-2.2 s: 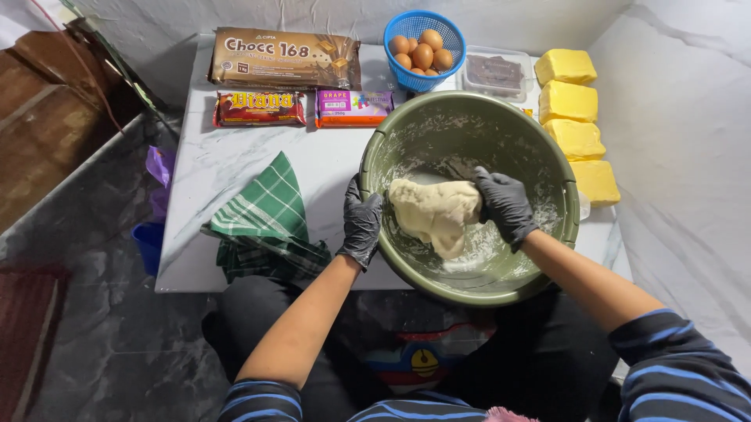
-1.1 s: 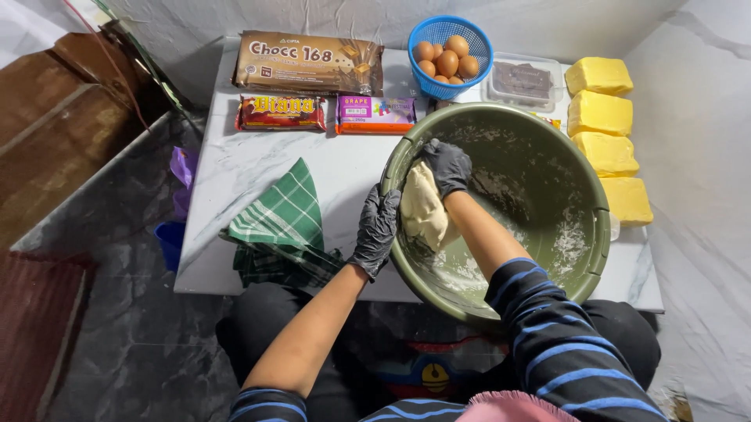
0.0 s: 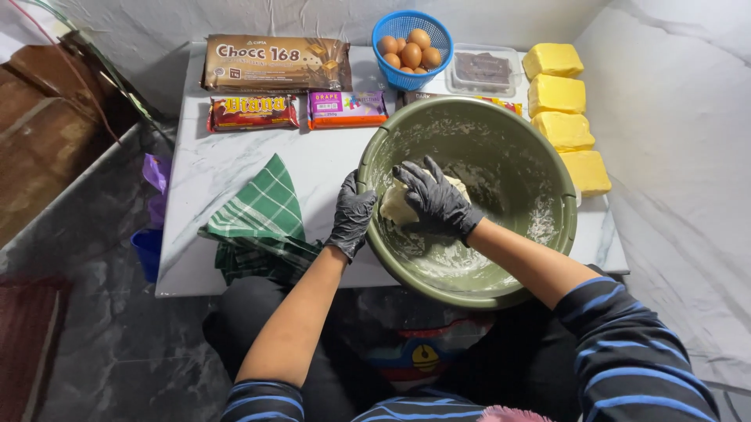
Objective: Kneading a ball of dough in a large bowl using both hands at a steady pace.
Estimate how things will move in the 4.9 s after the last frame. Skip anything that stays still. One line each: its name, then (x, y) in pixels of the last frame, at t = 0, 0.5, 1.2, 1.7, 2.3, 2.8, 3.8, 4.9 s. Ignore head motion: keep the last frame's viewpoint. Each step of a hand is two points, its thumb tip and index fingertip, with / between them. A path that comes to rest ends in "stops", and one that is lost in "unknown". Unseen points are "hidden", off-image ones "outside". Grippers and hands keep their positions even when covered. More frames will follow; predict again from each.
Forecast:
ball of pale dough: (418, 199) (434, 176) (431, 197) (436, 195) (452, 209) (434, 187) (461, 190) (432, 226)
left hand: (378, 187)/(366, 165) (376, 184)/(362, 161) (375, 187)/(367, 167) (372, 185)/(366, 165) (380, 186)/(369, 163) (364, 196)/(365, 179) (369, 185)/(359, 164) (366, 185)/(358, 165)
right hand: (404, 201)/(407, 191) (446, 127)/(462, 136) (467, 179)/(483, 186) (384, 197)/(396, 190) (412, 245)/(413, 217) (391, 207)/(408, 214) (488, 189)/(494, 150) (421, 193)/(438, 209)

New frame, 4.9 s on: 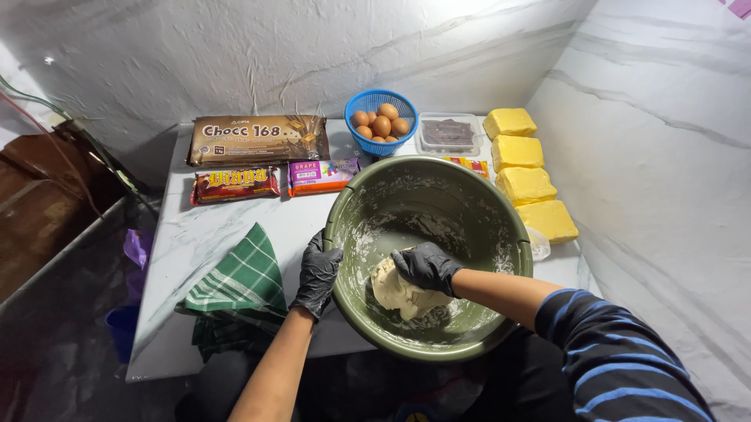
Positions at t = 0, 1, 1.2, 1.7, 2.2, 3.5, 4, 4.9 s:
ball of pale dough: (406, 287) (415, 285) (415, 285) (426, 296) (421, 308) (413, 269) (411, 259) (427, 327)
large green plastic bowl: (427, 258) (434, 267) (439, 275) (435, 277) (431, 278) stops
left hand: (342, 250)/(334, 230) (347, 244)/(341, 223) (369, 236)/(362, 201) (457, 260)/(437, 250) (461, 289)/(452, 266) (470, 280)/(452, 268) (449, 280)/(444, 255) (465, 330)/(450, 311)
right hand: (393, 256)/(411, 271) (436, 216)/(433, 223) (445, 205)/(449, 213) (439, 196)/(443, 204) (435, 203)/(440, 206) (460, 191)/(464, 180) (464, 192)/(467, 184) (467, 190)/(464, 182)

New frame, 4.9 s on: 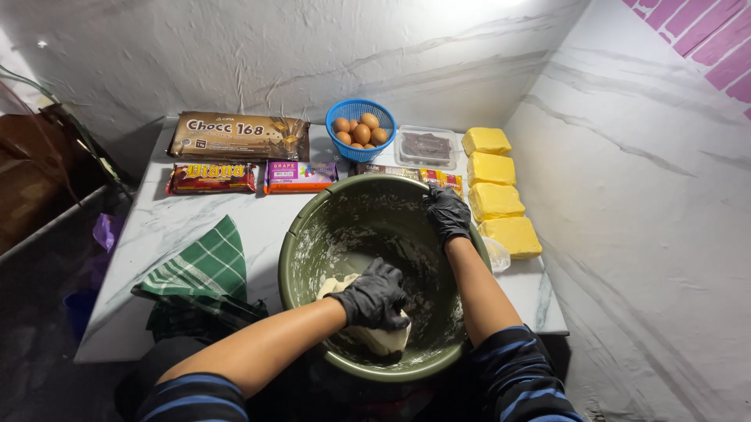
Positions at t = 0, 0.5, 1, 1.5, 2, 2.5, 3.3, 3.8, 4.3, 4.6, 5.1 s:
ball of pale dough: (370, 319) (381, 312) (389, 287) (374, 281) (371, 284) (381, 266) (365, 263) (352, 276) (356, 275) (364, 265) (373, 250)
left hand: (408, 326)/(397, 308) (407, 273)/(390, 278) (405, 244)/(395, 248) (403, 281)/(388, 272) (405, 298)/(406, 258) (409, 244)/(393, 238) (422, 246)/(409, 220) (377, 306)/(388, 260) (388, 276)/(377, 265) (402, 254)/(389, 249) (416, 235)/(408, 223)

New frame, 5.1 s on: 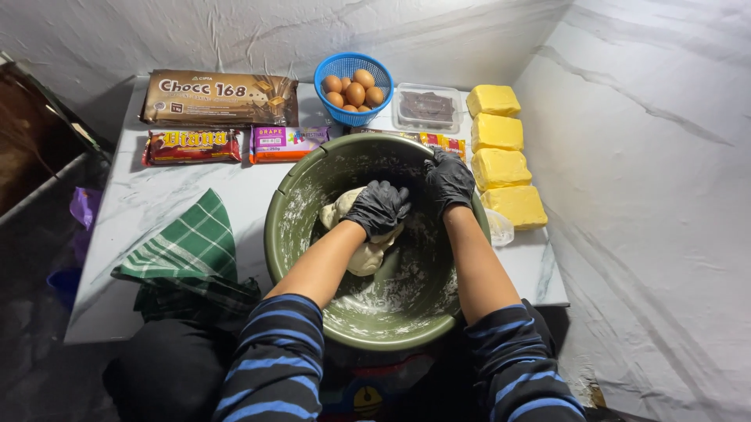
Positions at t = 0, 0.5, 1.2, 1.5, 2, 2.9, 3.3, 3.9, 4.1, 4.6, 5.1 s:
ball of pale dough: (363, 229) (361, 226) (368, 227) (382, 235) (356, 266) (375, 258) (383, 241) (378, 232) (378, 228) (375, 244) (383, 240)
left hand: (410, 211)/(402, 197) (340, 179)/(330, 175) (365, 186)/(355, 190) (396, 202)/(376, 202) (372, 258)/(359, 211) (410, 233)/(397, 230) (408, 196)/(401, 196) (384, 276)/(400, 260) (407, 237)/(402, 220) (385, 281)/(385, 243) (403, 225)/(382, 213)

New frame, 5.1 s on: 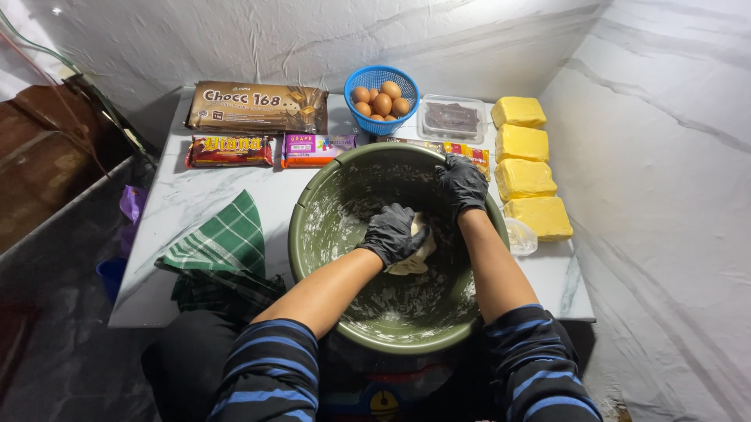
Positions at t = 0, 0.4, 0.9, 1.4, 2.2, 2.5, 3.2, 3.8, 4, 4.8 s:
ball of pale dough: (406, 244) (405, 228) (397, 226) (391, 214) (400, 215) (387, 270) (397, 253) (398, 254) (402, 257) (415, 294)
left hand: (426, 230)/(405, 218) (415, 189)/(405, 196) (407, 180)/(407, 177) (416, 220)/(427, 202) (427, 200)/(412, 202) (416, 302)/(400, 292) (434, 230)/(427, 235) (384, 219)/(369, 218) (408, 227)/(388, 229) (437, 304)/(440, 271)

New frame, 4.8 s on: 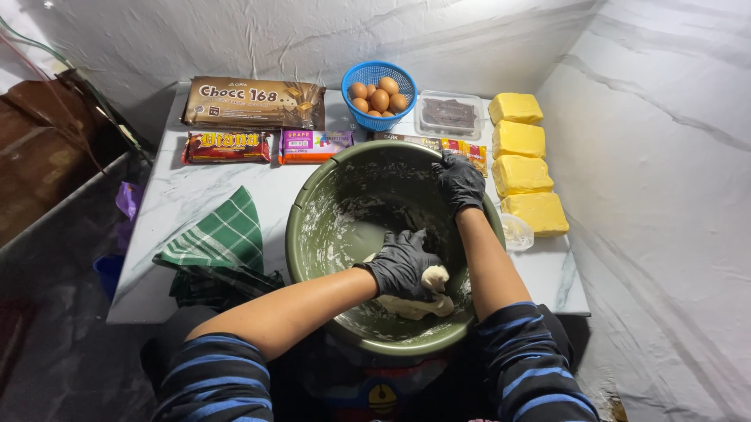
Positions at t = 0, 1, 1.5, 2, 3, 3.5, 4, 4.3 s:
ball of pale dough: (413, 290) (397, 249) (390, 246) (386, 231) (384, 224) (401, 253) (391, 240) (393, 236)
left hand: (435, 299)/(437, 267) (401, 221)/(390, 213) (442, 282)/(443, 265) (409, 256)/(423, 215) (392, 181)/(380, 195) (421, 216)/(408, 222) (432, 246)/(433, 223) (439, 243)/(430, 223)

